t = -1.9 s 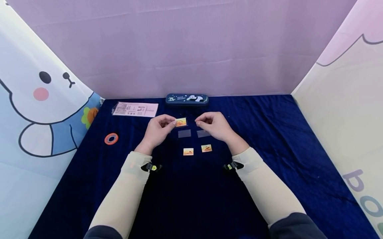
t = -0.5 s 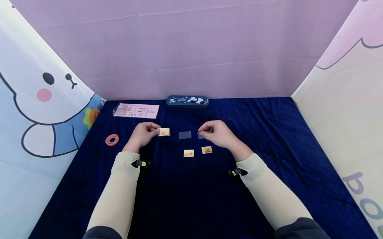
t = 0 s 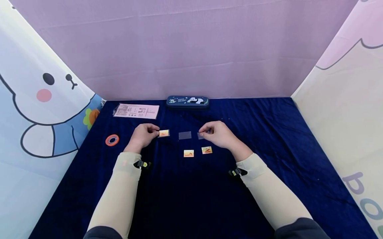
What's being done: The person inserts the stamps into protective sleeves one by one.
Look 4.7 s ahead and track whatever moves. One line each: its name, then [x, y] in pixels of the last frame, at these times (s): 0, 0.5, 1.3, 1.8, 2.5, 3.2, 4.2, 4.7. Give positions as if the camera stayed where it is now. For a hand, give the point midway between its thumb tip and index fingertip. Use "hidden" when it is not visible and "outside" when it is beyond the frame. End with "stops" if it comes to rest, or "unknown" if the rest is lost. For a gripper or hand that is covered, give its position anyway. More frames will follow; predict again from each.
yellow and orange stamp: [189, 153] [189, 153] [189, 153] [189, 153] [188, 153] [189, 153] [190, 152] [195, 137]
clear plastic sleeve: [185, 135] [185, 135] [185, 135] [185, 134] [180, 132] [171, 126] [172, 125] [171, 118]
left hand: [157, 131] [163, 127] [179, 131] [180, 134] [174, 133] [166, 125] [167, 124] [167, 118]
right hand: [199, 133] [198, 136] [196, 143] [194, 144] [189, 150] [190, 153] [191, 153] [195, 138]

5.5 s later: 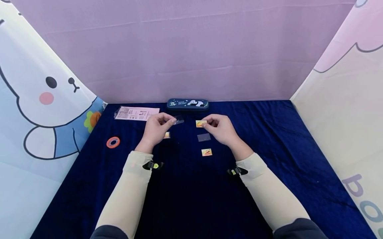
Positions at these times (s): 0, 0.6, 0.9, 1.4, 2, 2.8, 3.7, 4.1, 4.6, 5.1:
clear plastic sleeve: [178, 120] [186, 124] [187, 126] stops
left hand: [174, 120] [181, 125] stops

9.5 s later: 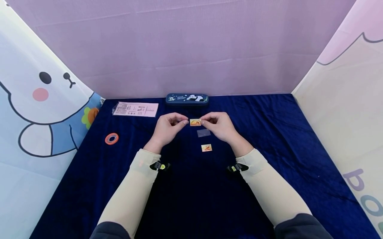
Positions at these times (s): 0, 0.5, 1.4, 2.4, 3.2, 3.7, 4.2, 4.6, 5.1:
yellow and orange stamp: [196, 122] [196, 122] [195, 123] [194, 123] [191, 122] [187, 122] [184, 126] [182, 129] [182, 130]
clear plastic sleeve: [194, 122] [194, 122] [194, 123] [194, 123] [191, 122] [188, 122] [184, 126] [182, 129] [182, 130]
left hand: [186, 121] [187, 121] [187, 122] [187, 122] [184, 121] [181, 121] [177, 125] stops
right hand: [199, 121] [199, 121] [200, 122] [199, 123] [200, 120] [205, 122] [212, 131] [215, 135] [215, 139]

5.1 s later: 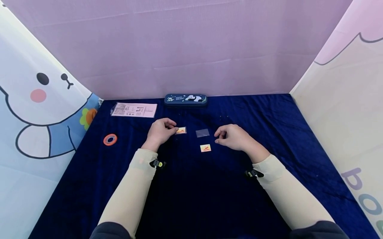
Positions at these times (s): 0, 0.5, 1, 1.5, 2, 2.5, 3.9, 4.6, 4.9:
yellow and orange stamp: [205, 148] [205, 148] [205, 148] [205, 148] [205, 148] [206, 149] [208, 121] [208, 116] [208, 117]
clear plastic sleeve: [202, 133] [202, 133] [202, 133] [201, 133] [197, 127] [192, 123] [188, 118] stops
left hand: [175, 127] [187, 129] [197, 131] [195, 133] [191, 128] [187, 124] [184, 117] stops
right hand: [214, 139] [216, 141] [214, 142] [211, 144] [206, 147] [207, 149] [207, 123] [207, 117] [208, 116]

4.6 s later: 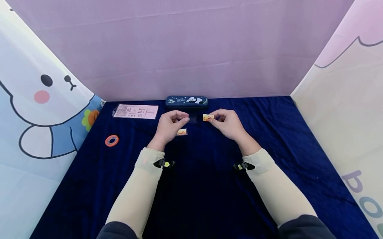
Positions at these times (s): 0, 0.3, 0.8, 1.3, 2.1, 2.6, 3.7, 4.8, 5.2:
left hand: [187, 118] [187, 118] [187, 119] [189, 120] [191, 122] stops

